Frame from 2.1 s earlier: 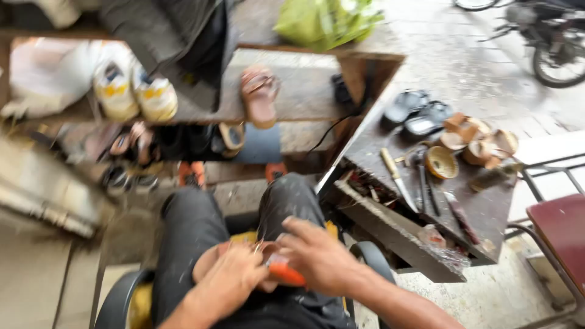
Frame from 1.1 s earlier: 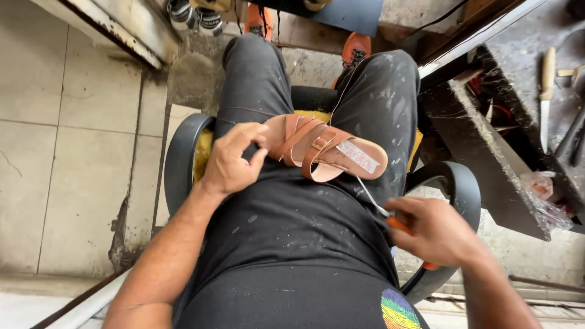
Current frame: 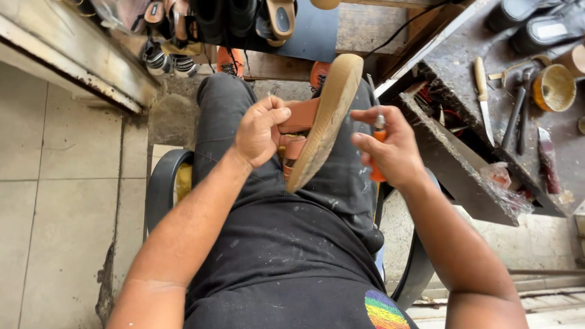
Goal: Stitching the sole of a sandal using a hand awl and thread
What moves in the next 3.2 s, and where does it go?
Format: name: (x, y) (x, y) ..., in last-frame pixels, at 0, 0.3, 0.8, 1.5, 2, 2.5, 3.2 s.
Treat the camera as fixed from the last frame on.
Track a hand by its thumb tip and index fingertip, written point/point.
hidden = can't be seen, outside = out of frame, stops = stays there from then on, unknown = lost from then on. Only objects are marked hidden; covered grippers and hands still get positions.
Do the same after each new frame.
brown strap sandal with tan sole: (320, 123) (318, 118) (328, 123) (304, 125) (296, 122) (284, 119) (282, 120)
orange-handled awl: (379, 135) (349, 148) (355, 148) (499, 202) (366, 200) (320, 177) (311, 177)
thin brown stitching thread: (221, 138) (225, 137) (235, 136) (352, 138) stops
left hand: (290, 111)/(280, 115) (284, 116)/(277, 119) (322, 162)/(307, 135) (292, 150)/(284, 130) (287, 136)/(278, 125) (276, 144)/(268, 135) (278, 141)/(271, 134)
right hand: (353, 138)/(363, 115) (327, 150)/(338, 137) (337, 155)/(345, 140) (490, 193)/(503, 169) (360, 215)/(355, 180) (319, 188)/(314, 160) (312, 187)/(302, 168)

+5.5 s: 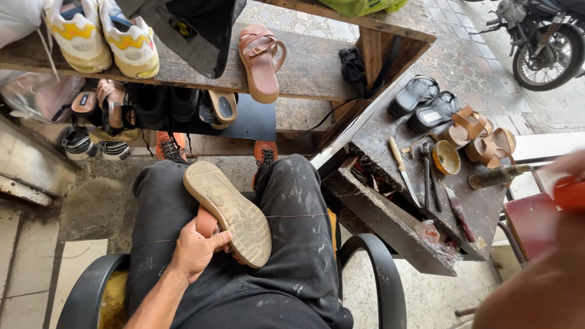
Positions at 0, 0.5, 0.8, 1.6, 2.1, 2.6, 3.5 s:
orange-handled awl: hidden (294, 270) (286, 271) (269, 269) (262, 263) (256, 261) (271, 269)

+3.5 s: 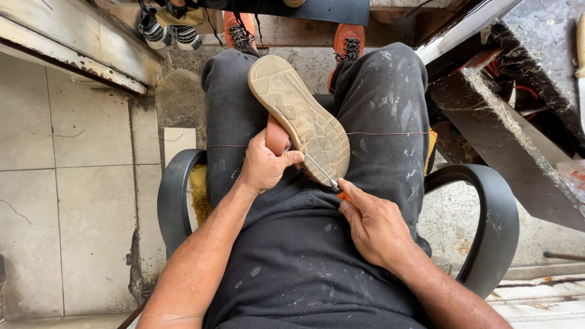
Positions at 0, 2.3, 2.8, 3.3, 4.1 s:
orange-handled awl: (342, 195) (350, 213) stops
knife with pale wooden handle: (581, 75) hidden (397, 163) (368, 146) (357, 161)
left hand: (306, 154)/(288, 145) (305, 146)/(290, 143) (306, 141)/(296, 151) stops

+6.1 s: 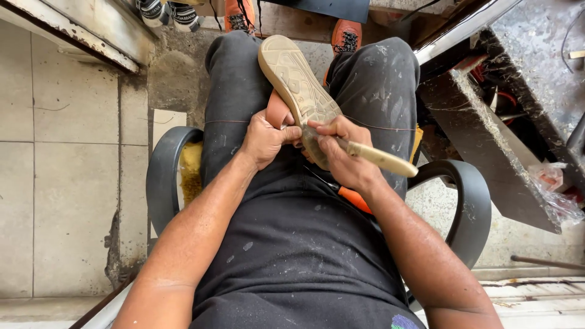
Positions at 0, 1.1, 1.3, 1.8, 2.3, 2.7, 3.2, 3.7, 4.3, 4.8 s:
brown strap sandal with tan sole: (300, 96) (305, 94) (305, 95) (307, 97) (308, 94) (314, 93) (314, 91) stops
knife with pale wooden handle: (355, 149) (366, 125) (360, 144) (348, 172) (366, 126) (369, 127) (352, 169) (363, 157) (365, 136) (351, 170)
left hand: (305, 130)/(293, 122) (312, 128)/(297, 115) (311, 128)/(297, 116) (309, 133)/(295, 121) (312, 130)/(298, 111) (311, 124)/(299, 106) stops
right hand: (320, 135)/(316, 130) (324, 126)/(320, 121) (323, 133)/(319, 126) (322, 150)/(319, 148) (326, 129)/(319, 123) (329, 125)/(324, 118) (326, 145)/(322, 143) (327, 143)/(324, 139) (330, 131)/(324, 123) (326, 147)/(322, 143)

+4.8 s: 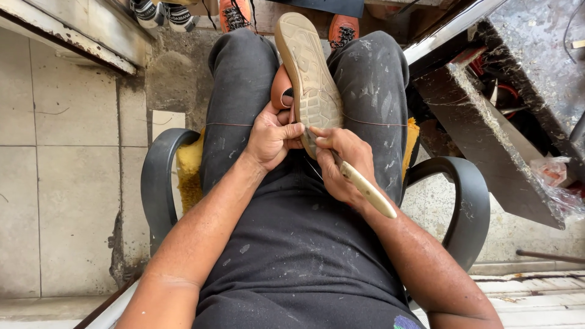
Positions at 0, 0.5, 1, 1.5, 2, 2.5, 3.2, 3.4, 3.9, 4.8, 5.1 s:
knife with pale wooden handle: (347, 170) (364, 141) (377, 115) (362, 153) (351, 179) (354, 187) (355, 194) (356, 188) (354, 140) (345, 158) (346, 165)
right hand: (321, 146)/(317, 143) (323, 135)/(317, 129) (330, 118)/(326, 114) (323, 137)/(318, 130) (323, 154)/(321, 151) (326, 160)/(324, 162) (324, 169)/(325, 170) (326, 166)/(325, 165) (320, 124)/(318, 121) (318, 137)/(313, 134) (319, 144)/(314, 142)

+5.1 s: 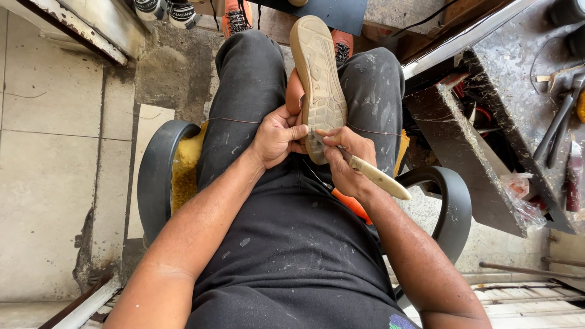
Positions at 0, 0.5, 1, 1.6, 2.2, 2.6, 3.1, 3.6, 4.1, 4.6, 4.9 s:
brown strap sandal with tan sole: (319, 88) (319, 87) (319, 88) (318, 88) (316, 86) (314, 87) (317, 90) (337, 97) (329, 101) (316, 101) (299, 82)
orange-handled awl: (341, 196) (341, 196) (341, 196) (341, 196) (341, 196) (341, 196) (341, 196) (372, 171) (426, 193) (389, 146) (369, 134)
knife with pale wooden handle: (356, 163) (356, 179) (355, 193) (360, 199) (350, 180) outside (550, 68) outside stops
left hand: (311, 126)/(309, 111) (311, 125)/(309, 111) (313, 126)/(309, 112) (312, 126)/(308, 111) (306, 126)/(303, 107) (303, 119)/(305, 99) (303, 123)/(302, 104) (315, 135)/(318, 115) (312, 124)/(306, 118) (302, 135)/(294, 128) (307, 114)/(295, 111)
right hand: (325, 143)/(322, 141) (327, 156)/(323, 154) (327, 163)/(325, 163) (326, 167)/(327, 170) (321, 169)/(321, 165) (461, 153)/(446, 145) (533, 99)/(554, 90) (348, 207)/(350, 197) (398, 226)/(384, 221) (349, 184)/(347, 164) (337, 172)/(337, 149)

